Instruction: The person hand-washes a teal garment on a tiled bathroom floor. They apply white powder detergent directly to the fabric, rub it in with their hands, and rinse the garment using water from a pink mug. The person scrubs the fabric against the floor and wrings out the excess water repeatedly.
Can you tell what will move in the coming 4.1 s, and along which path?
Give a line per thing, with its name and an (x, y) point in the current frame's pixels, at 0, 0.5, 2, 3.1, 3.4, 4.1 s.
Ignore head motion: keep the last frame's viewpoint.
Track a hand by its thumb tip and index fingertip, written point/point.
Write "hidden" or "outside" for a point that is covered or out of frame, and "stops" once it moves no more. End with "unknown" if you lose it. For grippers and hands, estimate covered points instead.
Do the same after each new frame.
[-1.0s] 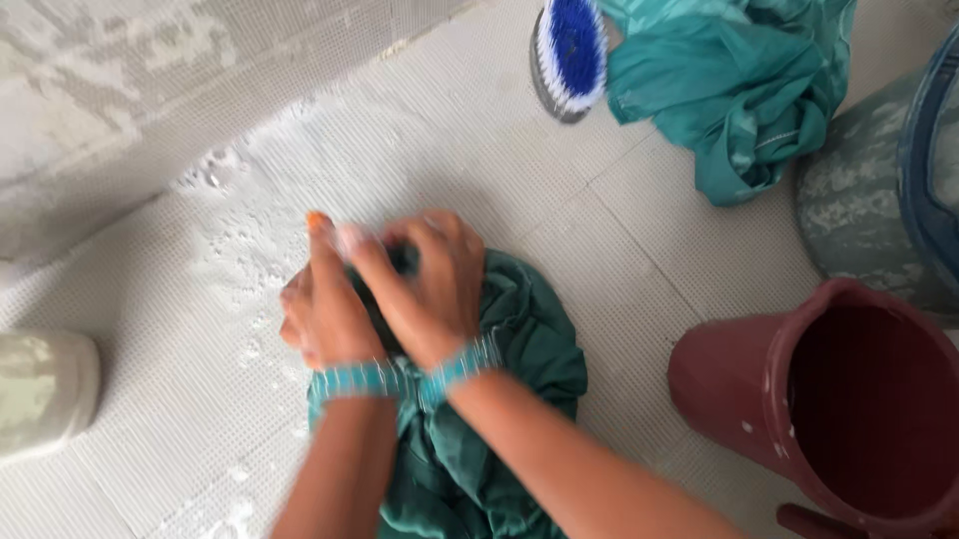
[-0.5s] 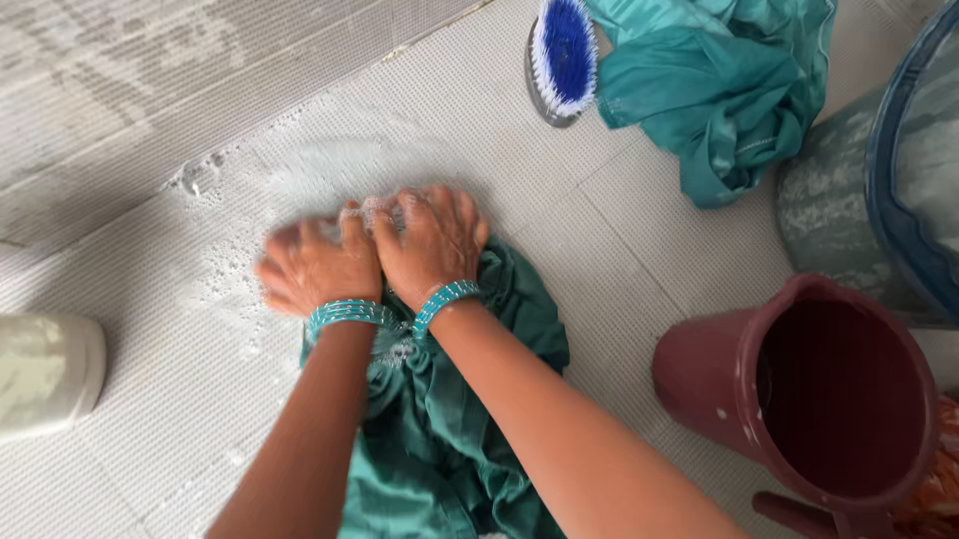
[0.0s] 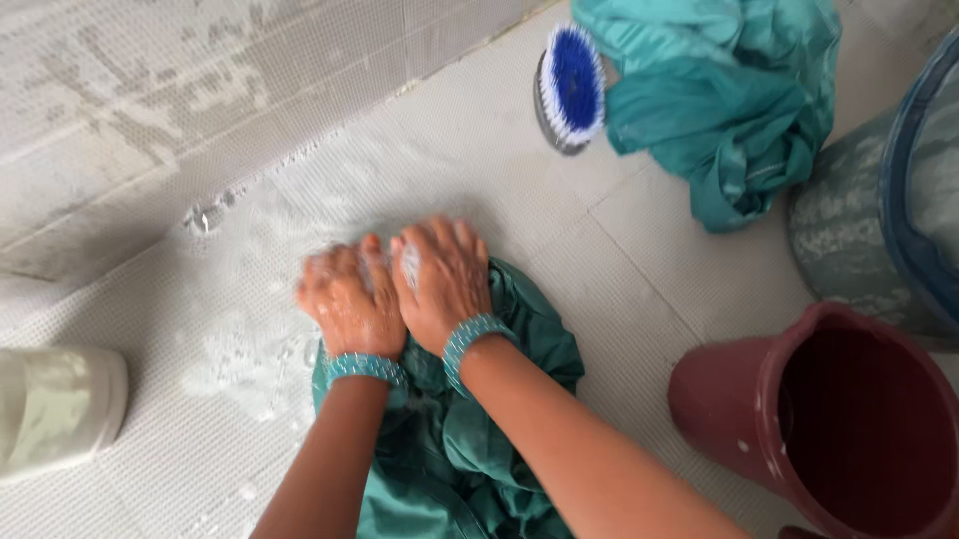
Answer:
dark teal garment: (450, 427) (467, 426) (500, 497) (499, 441) (492, 421) (610, 55)
left hand: (375, 246)/(362, 240) (386, 322)/(384, 317) (481, 415)/(421, 379) (329, 296)/(411, 329) (381, 342)/(416, 348) unknown
right hand: (397, 249)/(407, 249) (397, 311)/(400, 318) (430, 453)/(453, 381) (509, 255)/(466, 291) (550, 278)/(505, 323) outside

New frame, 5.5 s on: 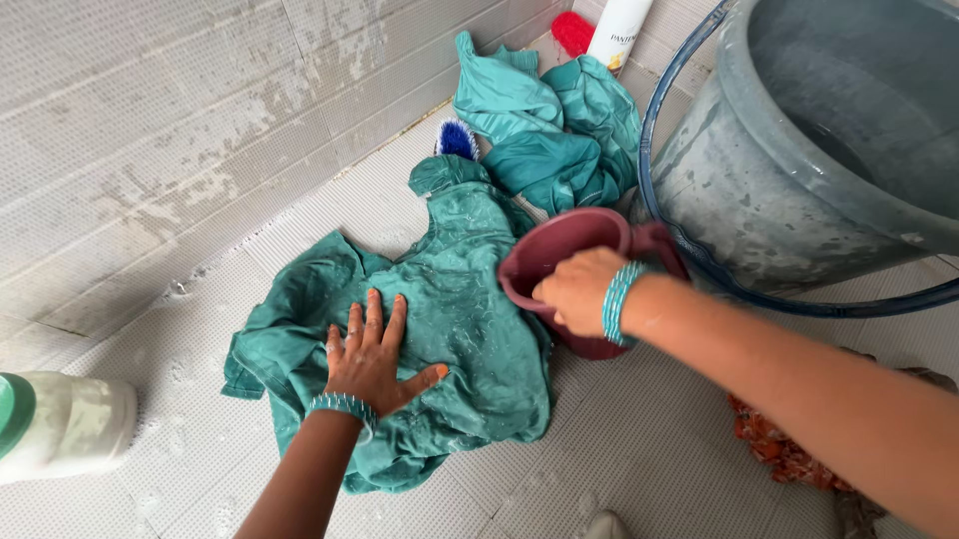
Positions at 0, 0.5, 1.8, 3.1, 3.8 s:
dark teal garment: (420, 329) (367, 326) (300, 329) (409, 340) (409, 322)
dark pink plastic mug: (584, 277) (506, 375) (423, 367) (616, 292) (633, 289)
left hand: (444, 373)/(399, 298) (395, 326)/(390, 309) (387, 293)/(402, 300) (339, 298)/(335, 300) (336, 332)/(307, 306)
right hand: (557, 315)/(556, 306) (449, 356)/(457, 344) (323, 268)/(369, 269) (550, 309)/(599, 300) (392, 458)/(366, 394)

